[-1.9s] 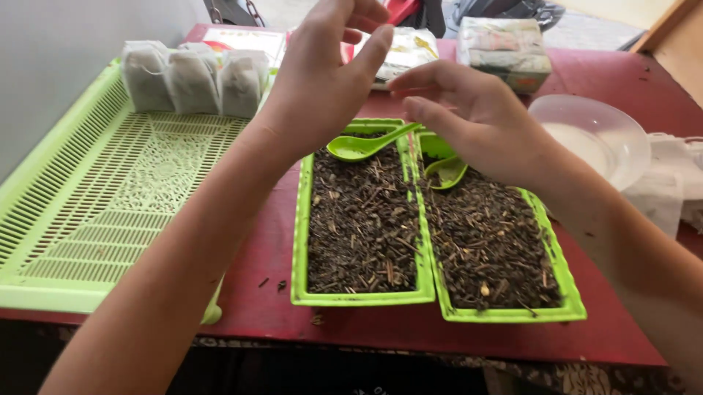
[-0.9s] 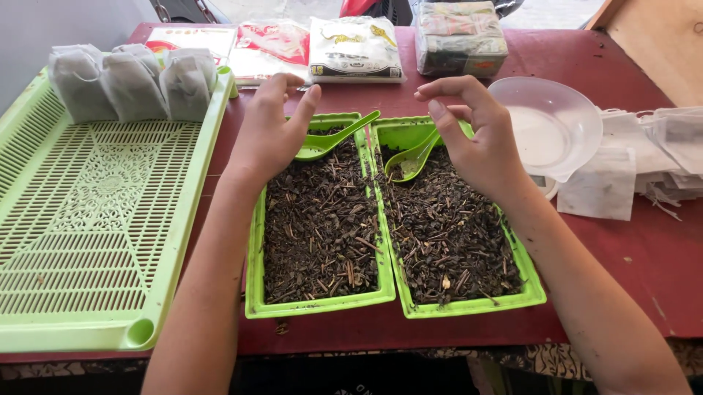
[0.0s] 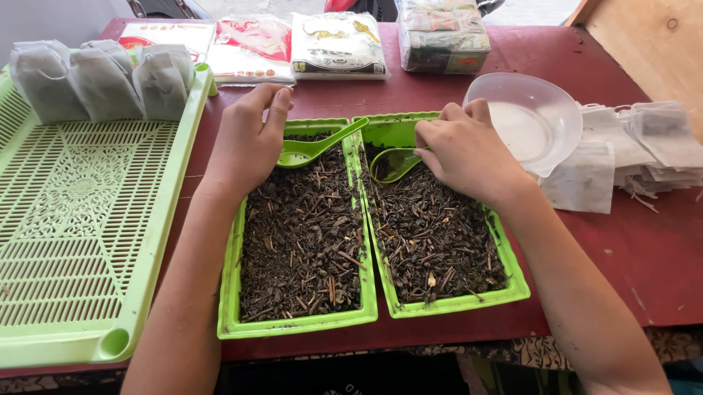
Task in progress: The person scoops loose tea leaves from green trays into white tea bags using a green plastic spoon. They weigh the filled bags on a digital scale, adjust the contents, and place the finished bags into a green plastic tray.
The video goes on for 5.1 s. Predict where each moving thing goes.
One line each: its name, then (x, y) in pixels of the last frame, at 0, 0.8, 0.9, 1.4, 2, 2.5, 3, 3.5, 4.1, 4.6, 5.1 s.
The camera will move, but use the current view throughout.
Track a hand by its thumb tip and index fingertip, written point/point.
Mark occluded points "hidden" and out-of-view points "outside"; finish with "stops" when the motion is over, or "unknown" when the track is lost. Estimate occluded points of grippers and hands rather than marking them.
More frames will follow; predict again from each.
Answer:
green plastic spoon: (404, 161) (407, 169) (412, 171) (443, 159) (450, 213) (427, 190) (422, 138) (412, 157) (432, 179) (437, 177) (426, 176)
left hand: (285, 91)/(295, 93) (282, 91)/(303, 94) (281, 90)/(302, 93) (283, 93)/(299, 98) (281, 93)/(297, 99) (282, 92)/(296, 98) (285, 94)/(301, 97) (293, 92)/(303, 96) (286, 86)/(300, 91) (315, 108)/(326, 109) (450, 130)/(442, 132)
right hand: (421, 155)/(430, 150) (433, 165)/(426, 163) (434, 169)/(428, 169) (464, 165)/(466, 162) (465, 210)/(488, 213) (450, 183)/(463, 191) (443, 137)/(452, 134) (434, 156)/(436, 162) (438, 165)/(459, 173) (439, 185)/(456, 182) (616, 159)/(628, 163)

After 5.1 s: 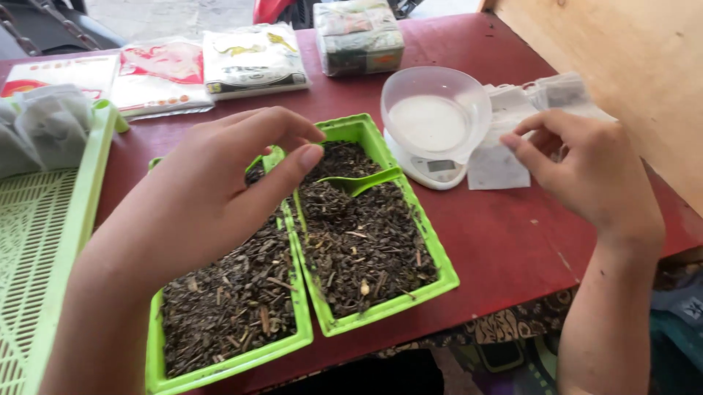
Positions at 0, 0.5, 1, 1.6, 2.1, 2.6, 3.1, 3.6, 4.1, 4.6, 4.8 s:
white drawstring tea bag: (497, 162) (497, 162) (527, 143) (491, 110) (318, 102) (253, 154) (246, 166) (263, 169) (259, 174) (256, 160) (251, 151)
left hand: (314, 154)/(321, 152) (505, 201)/(484, 198) (519, 192)/(509, 170) (466, 121)/(470, 114) (317, 109)/(313, 104) (237, 134)/(235, 126) (219, 160)/(208, 146) (250, 177)/(242, 176) (247, 178)/(241, 168) (229, 150)/(220, 139) (216, 140)/(211, 130)
right hand: (508, 144)/(520, 146) (513, 160)/(531, 178) (542, 150)/(552, 161) (534, 94)/(537, 75) (356, 97)/(365, 105) (276, 140)/(266, 130) (287, 153)/(300, 146) (279, 175)/(287, 169) (286, 168)/(284, 161) (309, 173)/(306, 161) (346, 194)/(357, 191)

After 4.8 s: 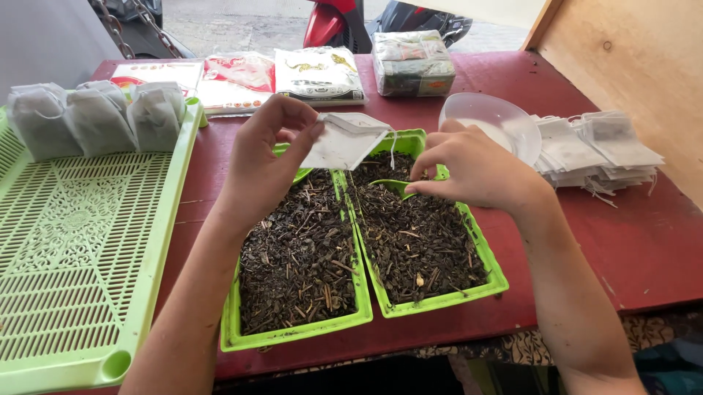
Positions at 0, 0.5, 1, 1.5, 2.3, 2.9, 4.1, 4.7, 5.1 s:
green plastic spoon: (402, 187) (408, 176) (411, 140) (396, 169) (433, 178) (428, 205) (444, 172) (480, 210) (483, 241)
white drawstring tea bag: (343, 140) (330, 132) (329, 131) (325, 131) (324, 134) (322, 129) stops
left hand: (322, 126)/(318, 118) (304, 110)/(301, 105) (302, 110)/(299, 104) (301, 108)/(296, 104) (303, 112)/(296, 110) (298, 109)/(292, 107) stops
right hand: (413, 189)/(421, 188) (414, 176)/(428, 173) (426, 142)/(440, 138) (402, 179)/(403, 173) (441, 175)/(453, 175) (431, 208)/(456, 205) (449, 171)/(469, 171) (493, 212)/(501, 210) (493, 247)/(518, 245)

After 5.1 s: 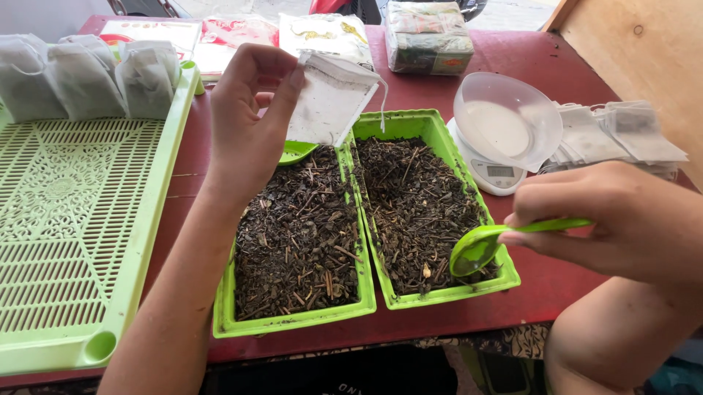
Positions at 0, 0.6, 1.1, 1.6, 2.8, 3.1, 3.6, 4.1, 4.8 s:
green plastic spoon: (499, 235) (451, 218) (430, 198) (433, 185) (438, 203) (437, 195) (447, 172) (419, 130) (424, 166)
white drawstring tea bag: (330, 99) (325, 98) (321, 95) (316, 107) (305, 130) (305, 130) (309, 127) (305, 120) (306, 108)
left hand: (305, 73)/(296, 70) (298, 74)/(291, 69) (295, 72)/(285, 65) (294, 79)/(291, 73) (280, 93)/(276, 90) (278, 95)/(276, 91) (291, 94)/(289, 95) (285, 86)/(283, 85) (282, 79)/(278, 76)
right hand: (512, 243)/(539, 242) (451, 222)/(501, 215) (430, 201)/(435, 186) (447, 152)/(433, 166) (453, 162)/(434, 184) (453, 155)/(434, 179) (469, 141)/(452, 154) (439, 144)/(429, 120) (442, 141)/(426, 158)

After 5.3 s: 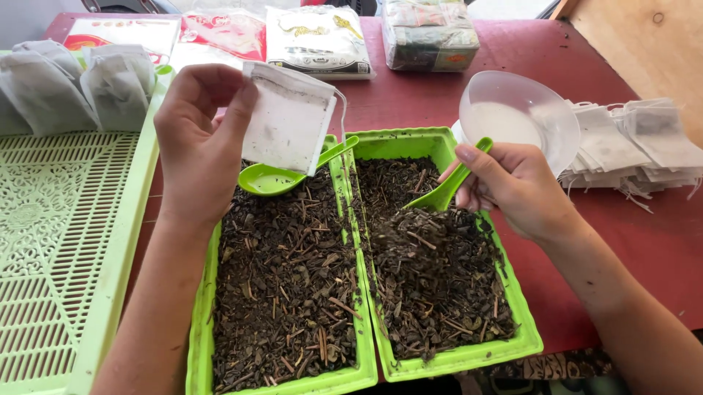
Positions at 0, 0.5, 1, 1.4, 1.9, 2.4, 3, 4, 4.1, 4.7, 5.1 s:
green plastic spoon: (443, 194) (451, 192) (453, 186) (451, 184) (452, 179) (450, 173) (434, 163) (448, 189) (465, 206) (437, 242) (424, 190)
white drawstring tea bag: (287, 118) (279, 106) (284, 114) (298, 108) (325, 151) (343, 161) (339, 156) (336, 144) stops
left hand: (257, 87)/(244, 83) (252, 79)/(245, 77) (268, 88)/(251, 82) (281, 93)/(272, 84) (332, 151)/(327, 148) (346, 176)/(338, 178) (340, 171)/(329, 172) (334, 151)/(322, 150) stops
right hand: (464, 151)/(445, 175) (477, 139)/(459, 165) (482, 133)/(462, 164) (481, 137)/(459, 166) (487, 134)/(464, 161) (493, 129)/(467, 153) (458, 162)/(441, 157) (500, 182)/(461, 181) (541, 213)/(487, 203) (461, 290)/(443, 247) (433, 215)/(434, 193)

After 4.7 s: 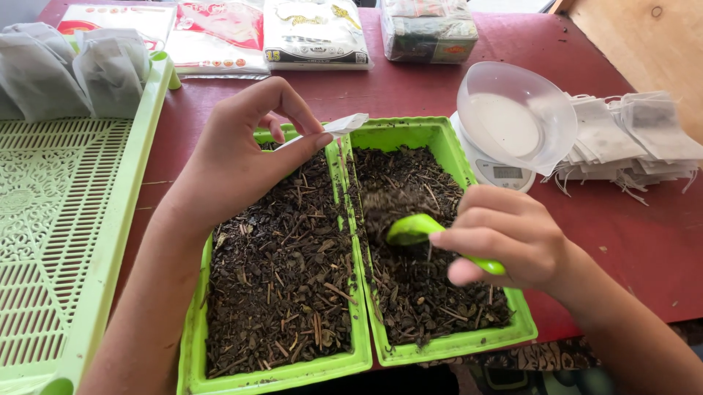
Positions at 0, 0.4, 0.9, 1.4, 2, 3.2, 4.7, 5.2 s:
green plastic spoon: (431, 232) (419, 180) (442, 149) (415, 168) (429, 196) (443, 170) (426, 165) (418, 173)
white drawstring tea bag: (328, 131) (329, 130) (328, 131) (329, 130) (328, 131) (324, 144) (358, 168) (361, 181)
left hand: (326, 137)/(310, 136) (327, 138)/(311, 136) (328, 137)/(311, 136) (326, 137)/(310, 137) (325, 138)/(311, 135) (336, 150)/(335, 146) (376, 173)/(372, 177) (385, 186)/(380, 188)
right hand: (453, 279)/(437, 237) (427, 205)/(428, 183) (455, 158)/(456, 148) (441, 166)/(428, 167) (447, 168)/(434, 194) (480, 124)/(459, 152) (468, 127)/(436, 157) (441, 171)/(413, 172)

